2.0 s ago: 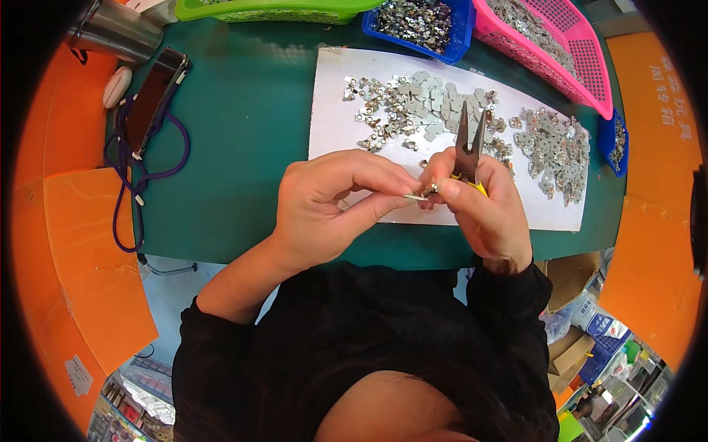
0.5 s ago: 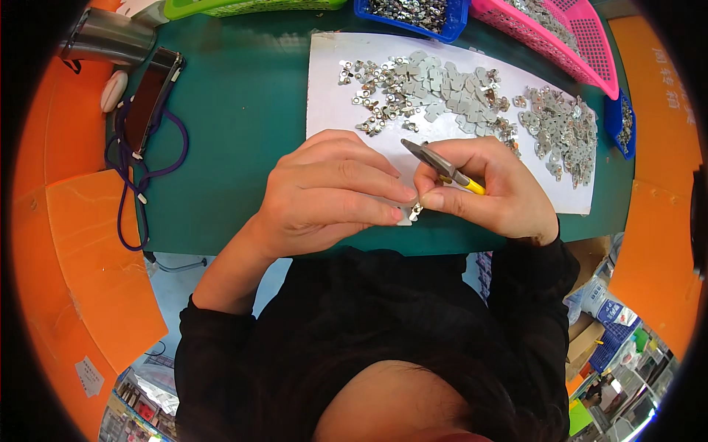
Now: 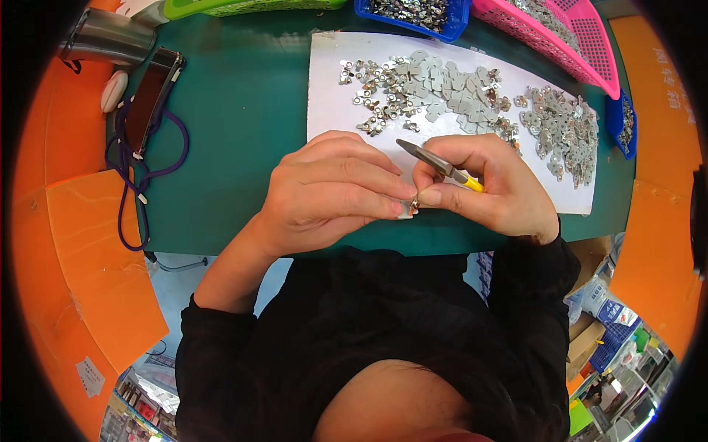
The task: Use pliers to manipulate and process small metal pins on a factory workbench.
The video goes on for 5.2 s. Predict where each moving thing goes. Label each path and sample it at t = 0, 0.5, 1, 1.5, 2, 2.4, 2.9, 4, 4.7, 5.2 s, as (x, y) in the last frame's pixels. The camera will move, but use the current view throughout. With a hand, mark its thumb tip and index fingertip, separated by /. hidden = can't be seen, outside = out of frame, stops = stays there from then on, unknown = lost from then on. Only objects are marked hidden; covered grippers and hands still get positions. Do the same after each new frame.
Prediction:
yellow-handled needle-nose pliers: (449, 170) (443, 139) (455, 151) (449, 166) (441, 170) (453, 192) (448, 200) (446, 179) (441, 178) (438, 172)
flat gray notched plate: (405, 212) (402, 149) (397, 138) (392, 158) (392, 158) (395, 155) (399, 175) (390, 153) stops
small shiny metal contact pin: (414, 206) (403, 139) (408, 146) (401, 156) hidden hidden hidden hidden hidden hidden
left hand: (391, 213)/(395, 208) (391, 151)/(389, 142) (390, 143)/(386, 132) (378, 166)/(372, 155) (383, 162)/(376, 155) (388, 162)/(380, 155) (390, 177)/(380, 171) (385, 161)/(376, 151) stops
right hand: (425, 201)/(429, 194) (423, 154)/(427, 143) (424, 156)/(433, 137) (444, 169)/(452, 135) (434, 182)/(446, 157) (454, 190)/(456, 214) (448, 185)/(451, 239) (442, 191)/(456, 186) (440, 191)/(459, 190) (426, 188)/(454, 180)

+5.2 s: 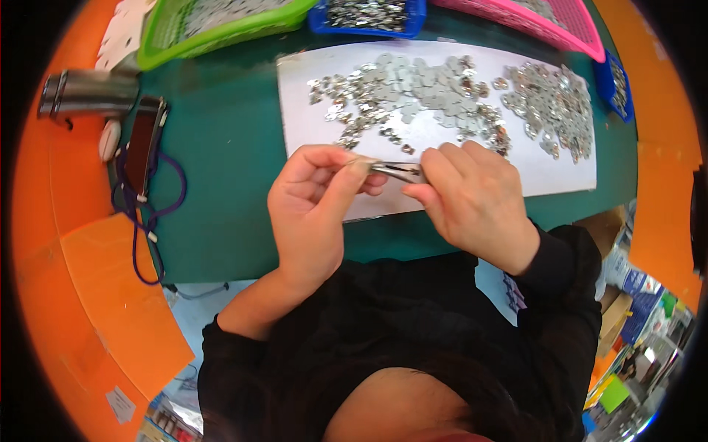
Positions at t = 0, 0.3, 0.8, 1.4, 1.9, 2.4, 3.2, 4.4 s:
yellow-handled needle-nose pliers: (418, 173) (499, 150) (480, 131) (485, 112) (451, 156) (457, 157) (436, 181) (434, 261)
flat gray notched plate: (363, 161) (308, 152) (376, 172) (397, 176) (406, 183) (402, 186) (401, 197) (404, 208)
small shiny metal contact pin: hidden hidden hidden (449, 129) (407, 165) (407, 172) hidden (409, 205)
left hand: (358, 170)/(350, 162) (304, 157)/(305, 140) (374, 179)/(373, 152) (396, 185)/(389, 163) (399, 186)/(390, 177) (397, 193)/(387, 179) (384, 194)/(384, 188) (388, 207)/(385, 205)
right hand: (408, 192)/(436, 179) (460, 163)/(476, 145) (466, 133)/(475, 123) (457, 126)/(468, 120) (422, 165)/(432, 154) (417, 176)/(425, 168) (442, 188)/(417, 170) (417, 207)/(420, 220)

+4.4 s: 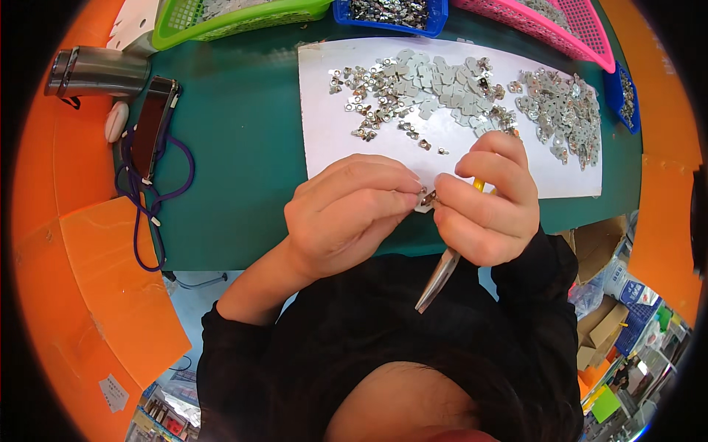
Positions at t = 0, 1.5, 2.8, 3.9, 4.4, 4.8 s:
yellow-handled needle-nose pliers: (451, 254) (442, 182) (436, 213) (456, 199) (456, 199) (453, 205)
flat gray notched plate: (424, 201) (393, 191) (389, 198) (397, 209) (398, 214) (400, 220)
small shiny metal contact pin: (429, 198) (395, 195) hidden (397, 214) (398, 217) (399, 223)
left hand: (407, 199)/(407, 196) (382, 183)/(380, 190) (382, 188)/(372, 196) (388, 197)/(379, 204) (387, 204)/(381, 209) (389, 210)/(382, 214)
right hand: (435, 201)/(442, 213) (403, 205)/(426, 173) (433, 208)/(435, 252) (457, 220)/(473, 204) (458, 219)/(474, 202) (453, 223)/(471, 207)

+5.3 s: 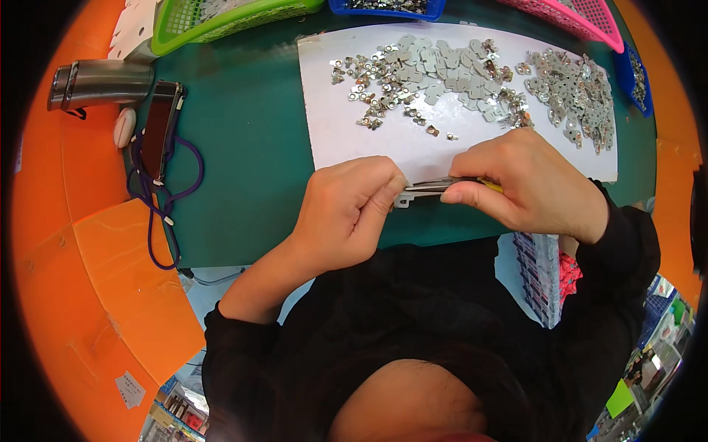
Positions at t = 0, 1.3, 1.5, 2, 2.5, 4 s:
yellow-handled needle-nose pliers: (459, 185) (473, 211) (466, 236) (573, 161) (631, 158) (461, 120)
flat gray notched plate: (404, 197) (442, 195) (446, 208) hidden hidden hidden
left hand: (396, 187)/(390, 195) (431, 180)/(440, 173) (437, 187)/(441, 184) (489, 203)/(498, 175) outside (330, 75)/(331, 60)
right hand: (457, 198)/(470, 187) (466, 194)/(478, 194) (468, 211)/(476, 213) (569, 148)/(575, 145) (619, 146)/(618, 134) (448, 129)/(445, 106)

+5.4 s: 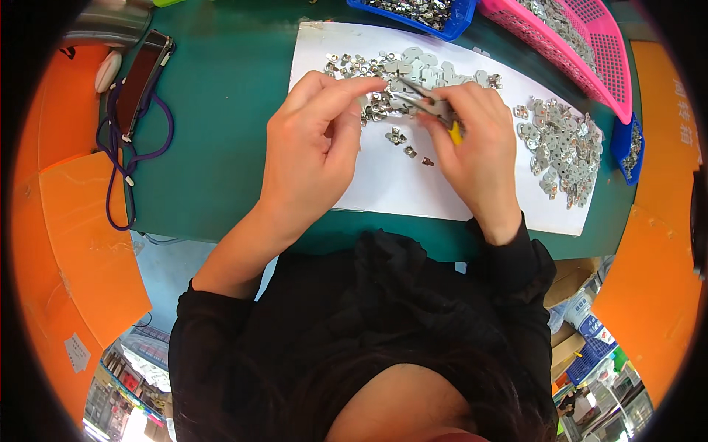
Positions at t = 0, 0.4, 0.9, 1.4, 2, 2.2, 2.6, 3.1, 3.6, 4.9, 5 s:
yellow-handled needle-nose pliers: (442, 110) (477, 125) (500, 122) (502, 131) (499, 149) (502, 154) (490, 159) (506, 156) (477, 156) (492, 158) (492, 156)
flat gray notched plate: hidden hidden hidden (427, 132) (437, 168) (439, 171) (441, 162) (439, 155) (426, 156) (424, 152) (422, 152)
small shiny metal contact pin: hidden hidden hidden (456, 136) (447, 157) (448, 159) (439, 151) (458, 149) (432, 143) (440, 151) (439, 151)
left hand: (356, 110)/(379, 97) (416, 127)/(420, 125) (410, 119)/(411, 119) (429, 143)/(437, 129) (434, 175)/(434, 170) (436, 176)/(439, 177) (428, 158)/(446, 170) (434, 164)/(434, 143) (418, 152)/(414, 129) (410, 161)/(415, 163) (409, 160)/(414, 163)
right hand: (432, 116)/(437, 97) (450, 127)/(456, 117) (465, 122)/(470, 121) (469, 133)/(468, 132) (455, 151)/(459, 144) (457, 154)/(461, 145) (458, 156)/(455, 152) (471, 151)/(466, 145) (452, 150)/(450, 144) stops

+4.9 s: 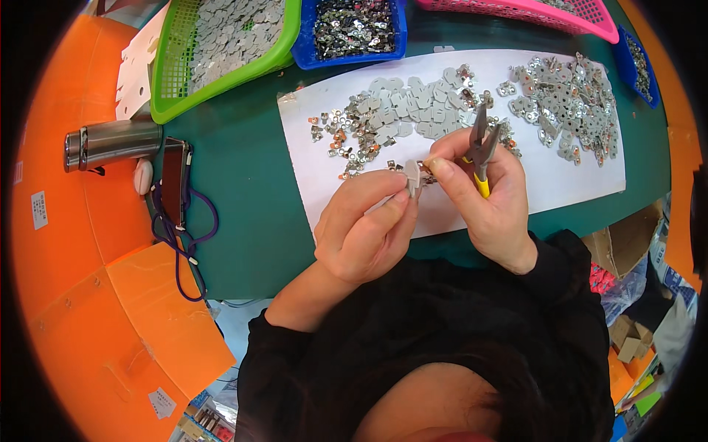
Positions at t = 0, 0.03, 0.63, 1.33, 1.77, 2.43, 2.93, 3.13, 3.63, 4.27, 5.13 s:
yellow-handled needle-nose pliers: (479, 156) (478, 154) (476, 159) (493, 205) (492, 198) (476, 194) (469, 199) (475, 185) (455, 175) (484, 175) (481, 199)
flat gray notched plate: (413, 177) (411, 177) (423, 176) (434, 203) (433, 191) (429, 199) (411, 197) (412, 199) (413, 189) (423, 196) (431, 213)
small shiny metal contact pin: (426, 170) (425, 171) (427, 173) (439, 199) (437, 188) (431, 193) hidden hidden hidden (426, 188) hidden
left hand: (408, 187)/(401, 192) (408, 187)/(401, 193) (418, 194)/(409, 184) (413, 192)/(428, 177) (408, 192)/(426, 167) (416, 193)/(422, 180) (397, 184)/(400, 201) (394, 183)/(399, 206) (396, 177)/(396, 200) (410, 184)/(408, 200) (421, 202)/(421, 213)
right hand: (433, 169)/(433, 160) (432, 168)/(432, 160) (433, 169)/(429, 161) (458, 200)/(448, 188) (467, 198)/(471, 170) (455, 212)/(479, 187) (458, 217)/(474, 201) (463, 205)/(484, 183) (455, 192)/(486, 171) (480, 198)/(509, 175) (485, 215)/(516, 196)

